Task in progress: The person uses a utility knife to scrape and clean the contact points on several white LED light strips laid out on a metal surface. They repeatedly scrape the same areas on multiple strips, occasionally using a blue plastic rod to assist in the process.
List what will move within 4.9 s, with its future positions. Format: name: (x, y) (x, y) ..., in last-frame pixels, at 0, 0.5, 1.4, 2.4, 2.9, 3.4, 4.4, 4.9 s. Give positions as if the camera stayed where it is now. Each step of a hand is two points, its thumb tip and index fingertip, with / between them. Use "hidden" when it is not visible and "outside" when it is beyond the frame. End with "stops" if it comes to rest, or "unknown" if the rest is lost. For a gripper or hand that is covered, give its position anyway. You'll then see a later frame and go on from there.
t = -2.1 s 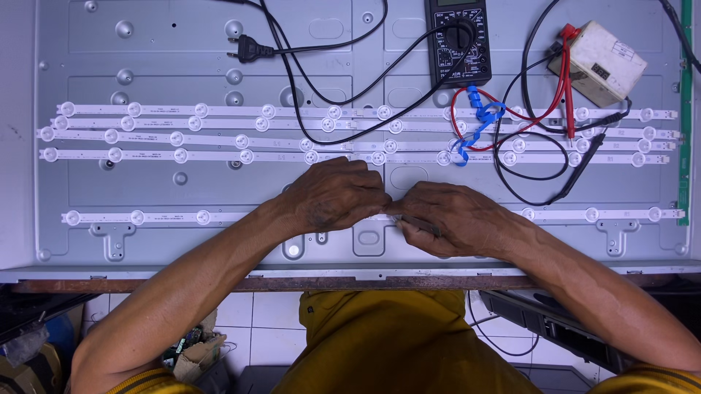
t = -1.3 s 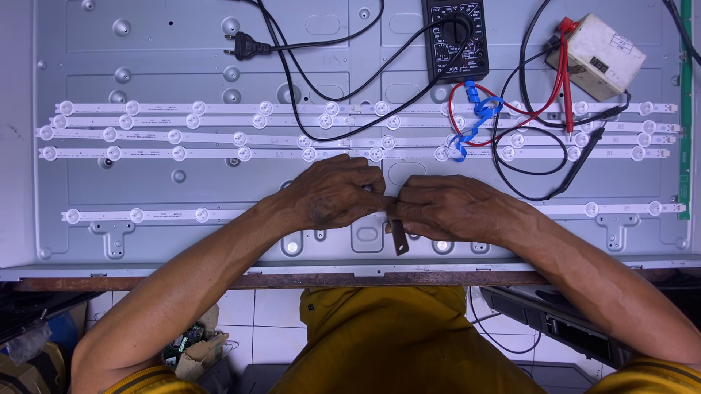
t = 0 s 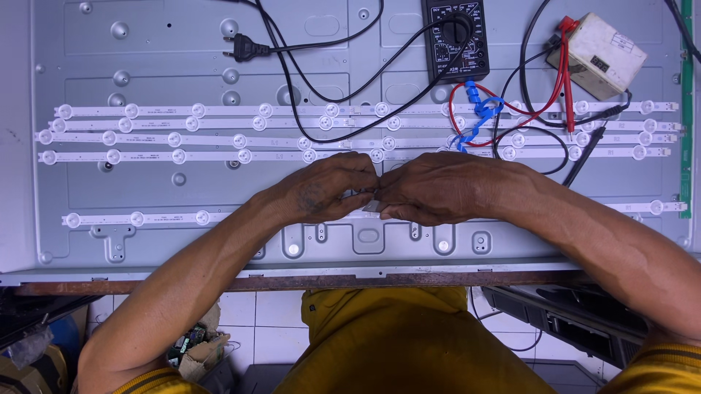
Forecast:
utility knife blade: (375, 204) (376, 200) (405, 176) (411, 183) (405, 193) (408, 190) (443, 162) (443, 163)
left hand: (371, 197)/(377, 196) (369, 193)/(381, 189) (373, 192)/(381, 188) (375, 191)/(388, 186) (375, 191)/(388, 186) (374, 192)/(387, 187) (384, 217)/(379, 214) (387, 215)/(387, 213)
right hand: (377, 214)/(398, 220) (379, 214)/(403, 220) (396, 196)/(397, 200) (392, 213)/(391, 206) (390, 217)/(388, 210) (388, 211)/(393, 210) (413, 179)/(416, 178) (412, 181)/(415, 180)

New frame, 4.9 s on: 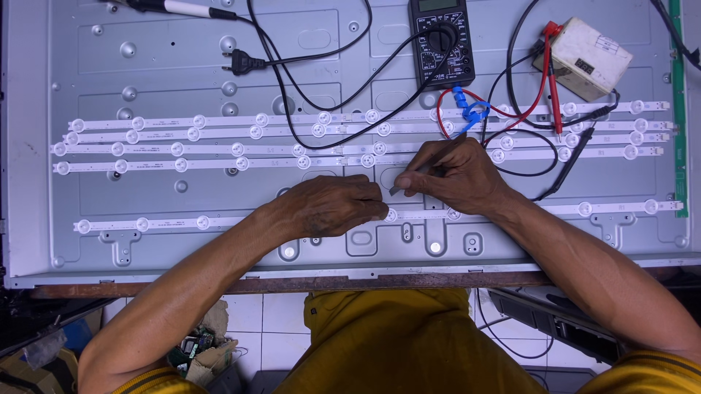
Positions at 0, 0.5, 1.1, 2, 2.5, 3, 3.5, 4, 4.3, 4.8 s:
utility knife blade: (429, 164) (434, 156) (438, 153) (436, 154) (433, 155) (432, 157) (431, 159) stops
right hand: (400, 183)/(403, 182) (404, 174)/(406, 173) (408, 168)/(410, 171) (407, 169)/(407, 173) (408, 171)/(406, 174) (406, 174)/(405, 175) (404, 176)/(403, 178) stops

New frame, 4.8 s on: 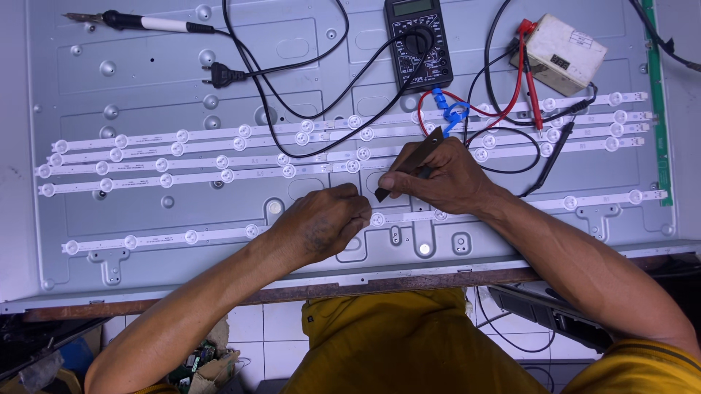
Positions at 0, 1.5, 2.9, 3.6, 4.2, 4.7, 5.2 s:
utility knife blade: (410, 164) (414, 162) hidden hidden (397, 168) (408, 157) (416, 148)
white LED strip with blue backing: (335, 167) (335, 167) (335, 167) (335, 167) (335, 167) (336, 140) (338, 135)
left hand: (359, 219)/(362, 217) (345, 220)/(356, 222) (349, 185)/(351, 163) (342, 172)/(344, 152) (345, 171)/(355, 155) (325, 146)/(345, 124) (330, 140)/(330, 118)
right hand: (383, 183)/(385, 185) (386, 179)/(387, 179) (400, 168)/(383, 150) (401, 143)/(392, 116) (391, 168)/(371, 145) (417, 137)/(393, 128) (422, 140)/(408, 125)

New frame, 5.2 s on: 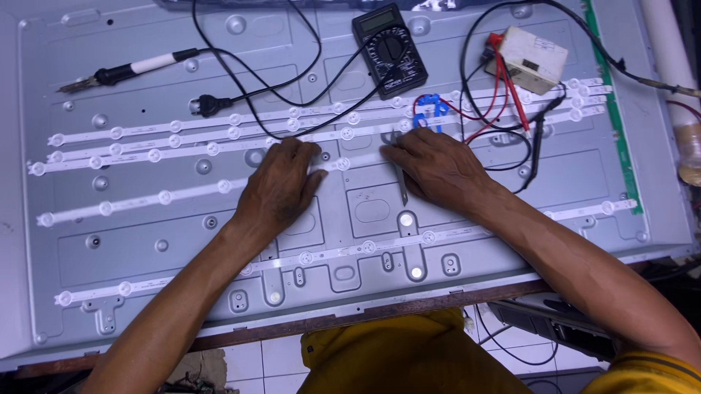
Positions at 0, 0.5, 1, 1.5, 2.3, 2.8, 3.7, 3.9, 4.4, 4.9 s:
utility knife blade: (400, 175) (412, 186) (484, 196) (487, 28) (383, 182) (391, 196) hidden hidden hidden (385, 226)
white LED strip with blue backing: (325, 167) (329, 182) (327, 184) (327, 186) (331, 185) (338, 198) (372, 184) (370, 183) (367, 186) (369, 180)
left hand: (318, 174)/(316, 153) (325, 188)/(318, 179) (326, 191)/(318, 182) (326, 192)/(321, 182) (328, 197)/(329, 182) (328, 206)/(334, 197) (325, 204)/(334, 187) (328, 203)/(337, 188) (326, 199)/(337, 197) (327, 194)/(337, 195)
right hand: (405, 167)/(390, 154) (419, 186)/(406, 173) (499, 210)/(482, 177) outside (375, 188)/(363, 168) (375, 196)/(364, 188) (367, 203)/(349, 190) (370, 194)/(351, 186) (364, 212)/(348, 205) (364, 221)/(351, 217)

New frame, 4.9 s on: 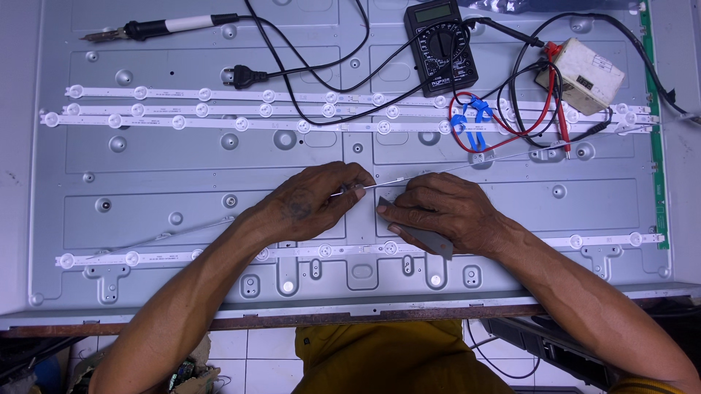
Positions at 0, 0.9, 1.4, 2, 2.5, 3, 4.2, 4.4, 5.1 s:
utility knife blade: (416, 230) (411, 204) (407, 204) (405, 208) hidden hidden (398, 226) stops
left hand: (358, 189)/(367, 192) (359, 200)/(363, 194) (358, 198)/(364, 195) (360, 200)/(365, 196) stops
right hand: (394, 222)/(381, 216) (391, 206)/(377, 197) (388, 206)/(375, 198) (388, 209)/(375, 203) (393, 207)/(378, 203) (388, 206)/(375, 201) (394, 219)/(376, 206) (394, 218)/(377, 204) (395, 212)/(382, 206)

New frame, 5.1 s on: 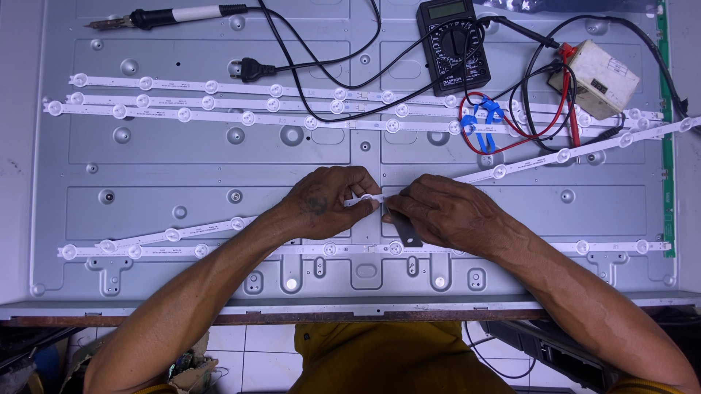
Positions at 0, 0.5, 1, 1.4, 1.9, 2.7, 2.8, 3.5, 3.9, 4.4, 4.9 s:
utility knife blade: (402, 223) hidden hidden hidden hidden (388, 220) (399, 221) (429, 201) (434, 195) (435, 195) (426, 202)
right hand: (403, 213)/(389, 206) (395, 199)/(389, 201) (397, 196)/(403, 206) (389, 200)/(389, 201) (394, 203)/(380, 196) (385, 216)/(381, 208) (386, 217)/(383, 209) (410, 200)/(388, 196) (408, 195)/(384, 182) (413, 196)/(390, 185) (402, 201)/(381, 190)

